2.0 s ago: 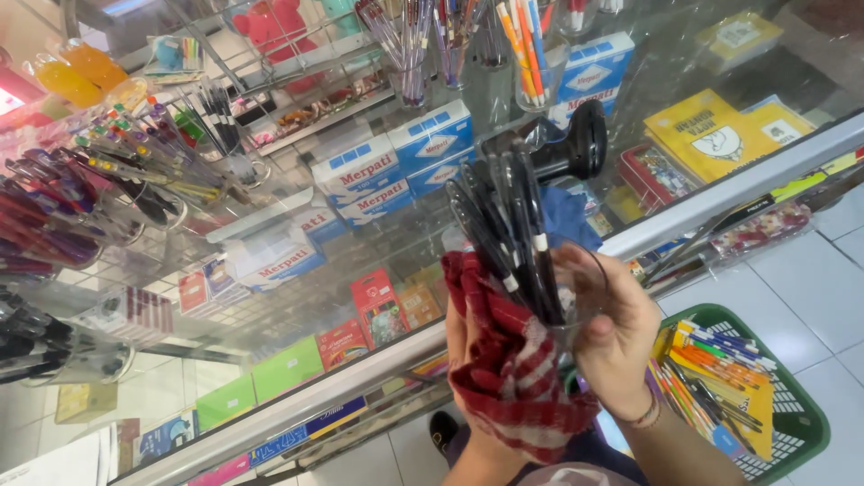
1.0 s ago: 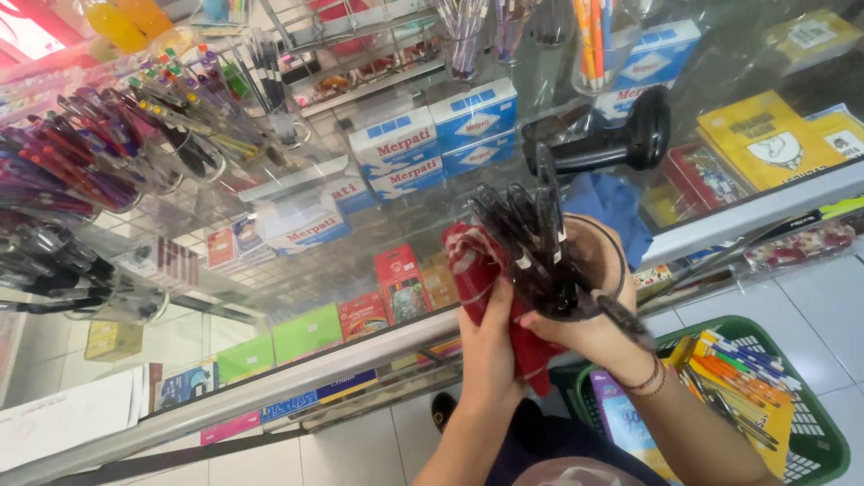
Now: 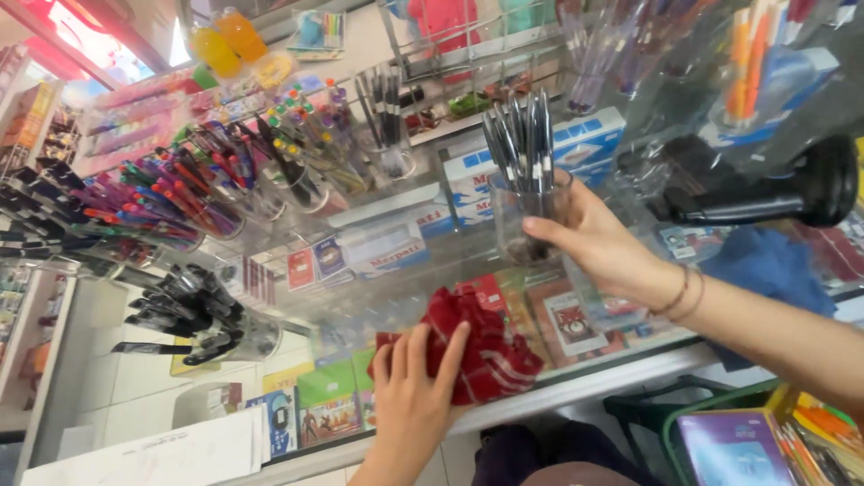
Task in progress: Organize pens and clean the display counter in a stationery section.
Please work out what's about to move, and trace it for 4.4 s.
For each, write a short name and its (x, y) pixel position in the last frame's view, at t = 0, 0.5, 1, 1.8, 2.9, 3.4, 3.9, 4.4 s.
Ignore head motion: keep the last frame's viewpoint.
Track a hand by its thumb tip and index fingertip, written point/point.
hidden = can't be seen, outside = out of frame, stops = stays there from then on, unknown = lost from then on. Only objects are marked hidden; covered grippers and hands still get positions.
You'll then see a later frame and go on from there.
clear cup of slim black pens: (529, 196) (459, 121) (454, 110) (466, 114) (440, 100) stops
red checked cloth: (473, 351) (429, 307) stops
clear cup full of thick black gel pens: (213, 321) (213, 321) (213, 321) (226, 331) outside outside outside outside
blue cloth: (763, 277) (763, 277) (763, 277) (763, 277) (763, 277) (784, 308) outside outside
left hand: (469, 389)/(459, 323) (276, 392)/(209, 377) (274, 374)/(134, 366) (274, 365)/(134, 358) (805, 333)/(798, 241) (794, 321)/(795, 299) outside outside
right hand: (528, 226)/(524, 176) (447, 155)/(464, 101) (449, 155)/(462, 100) (465, 166)/(499, 95) outside outside outside outside

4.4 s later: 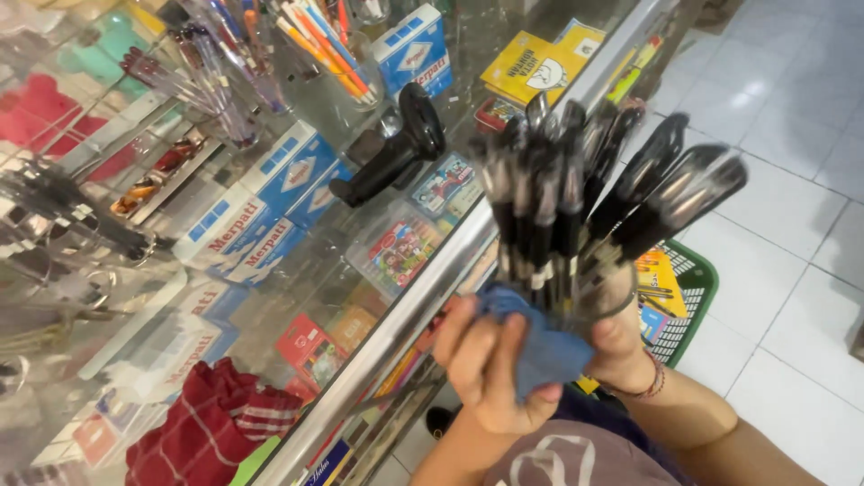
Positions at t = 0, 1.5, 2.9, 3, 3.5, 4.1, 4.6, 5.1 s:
red checked cloth: (209, 425) (209, 425) (209, 425) (209, 425) (209, 425) (225, 461) (372, 410) (424, 352)
clear cup full of thick black gel pens: (574, 236) (364, 288) (428, 268) (445, 268) (477, 223) (456, 208) (378, 303) (359, 287)
blue cloth: (540, 344) (333, 386) (364, 332) (362, 325) (431, 354) (306, 348) stops
left hand: (536, 376)/(491, 306) (367, 410)/(302, 380) (323, 338)/(342, 310) (329, 332)/(356, 301) (378, 334)/(397, 324) (267, 406)/(172, 412) (332, 469)/(255, 451) (468, 376)/(394, 382)
right hand: (604, 326)/(559, 235) (405, 348)/(394, 242) (412, 359)/(389, 303) (414, 356)/(395, 300) (437, 295)/(434, 247) (461, 262)/(449, 227) (427, 354)/(377, 314) (421, 337)/(358, 309)

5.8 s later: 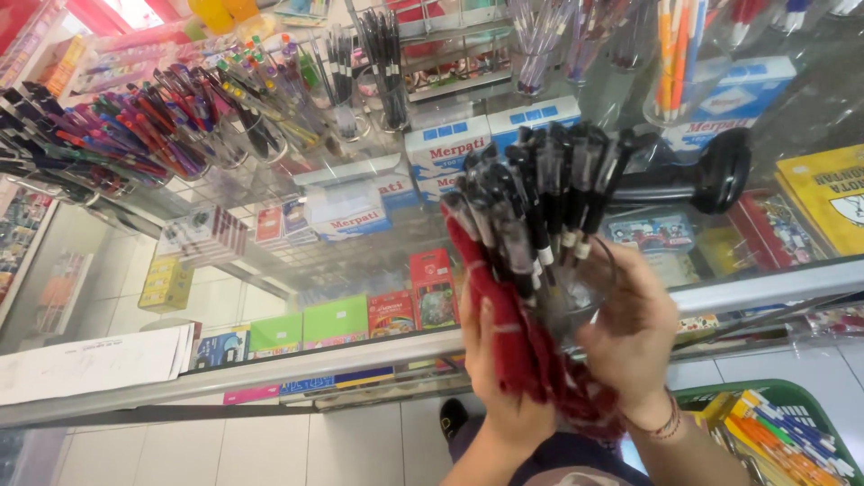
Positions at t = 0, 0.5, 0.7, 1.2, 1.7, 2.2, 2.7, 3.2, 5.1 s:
red checked cloth: (527, 348) (519, 375) (493, 364) (421, 315) (418, 323) (319, 279) (347, 326) (364, 330) (535, 302)
clear cup full of thick black gel pens: (547, 243) (530, 244) (463, 219) (428, 222) (367, 221) (418, 106) (413, 64) (416, 55) (426, 52)
left hand: (533, 334)/(485, 283) (475, 322)/(465, 304) (477, 348)/(467, 322) (418, 301)/(395, 257) (377, 270)/(403, 261) (303, 304)/(283, 242) (328, 325)/(327, 303) (346, 332)/(344, 318) (502, 328)/(537, 280)
right hand: (580, 320)/(600, 236) (562, 351)/(536, 239) (531, 321)/(552, 220) (475, 331)/(480, 243) (408, 318)/(414, 244) (432, 172)/(450, 129) (417, 111)/(446, 76) (415, 103)/(447, 66) unknown

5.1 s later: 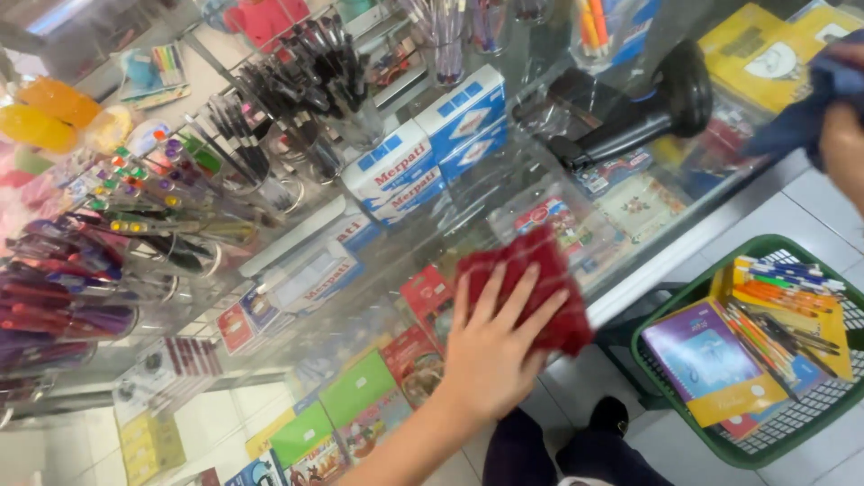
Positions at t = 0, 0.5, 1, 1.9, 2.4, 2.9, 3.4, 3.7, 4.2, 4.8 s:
red checked cloth: (529, 290) (454, 347) (305, 264) (669, 117) (616, 79) stops
blue cloth: hidden hidden (718, 66) (749, 112) stops
bunch of black pens: hidden hidden hidden (719, 371) (719, 371) (719, 371) (738, 359) (767, 346) (817, 391) (803, 413)
left hand: (523, 340)/(537, 278) (466, 400)/(467, 336) (360, 280)/(335, 241) (676, 130)/(667, 89) (659, 350)/(660, 335) (683, 353)/(690, 353) (693, 341)/(711, 341) (746, 326)/(765, 323) (740, 344)/(750, 332) (729, 361)/(731, 360)

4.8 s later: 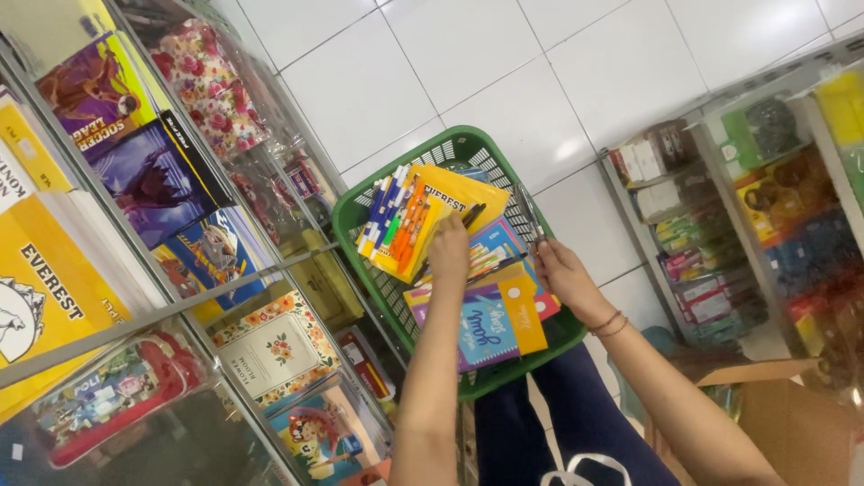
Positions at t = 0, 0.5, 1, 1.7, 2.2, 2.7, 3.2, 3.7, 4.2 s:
bunch of black pens: (531, 227) (526, 225) (530, 230) (558, 459) outside outside outside outside outside
left hand: (453, 229)/(453, 225) (456, 227)/(456, 225) (478, 274)/(476, 255) outside outside unknown
right hand: (540, 244)/(532, 259) (536, 239)/(527, 256) (535, 241)/(533, 264) outside outside outside outside outside outside

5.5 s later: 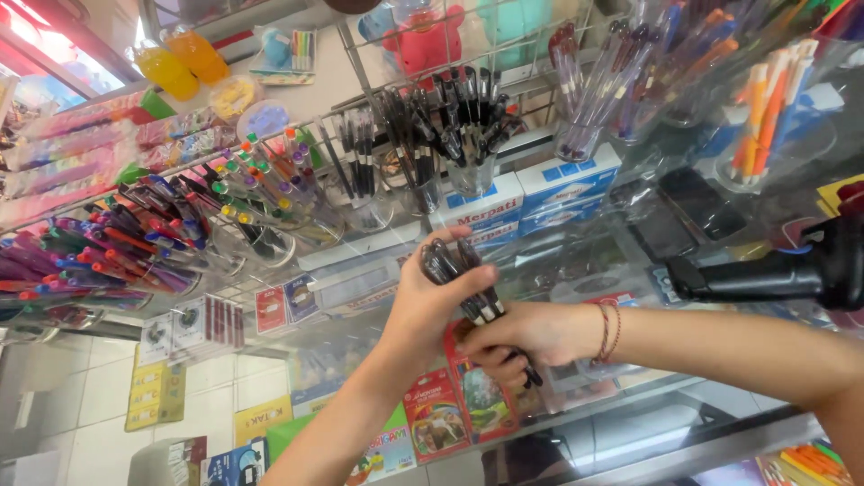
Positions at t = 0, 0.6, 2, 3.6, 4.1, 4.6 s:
bunch of black pens: (473, 294) (408, 188) (429, 104) hidden hidden hidden
left hand: (485, 271)/(468, 233) (408, 170)/(396, 162) (425, 118)/(421, 104) unknown
right hand: (463, 349)/(483, 345) (407, 230)/(413, 206) (433, 121)/(421, 101) outside outside outside

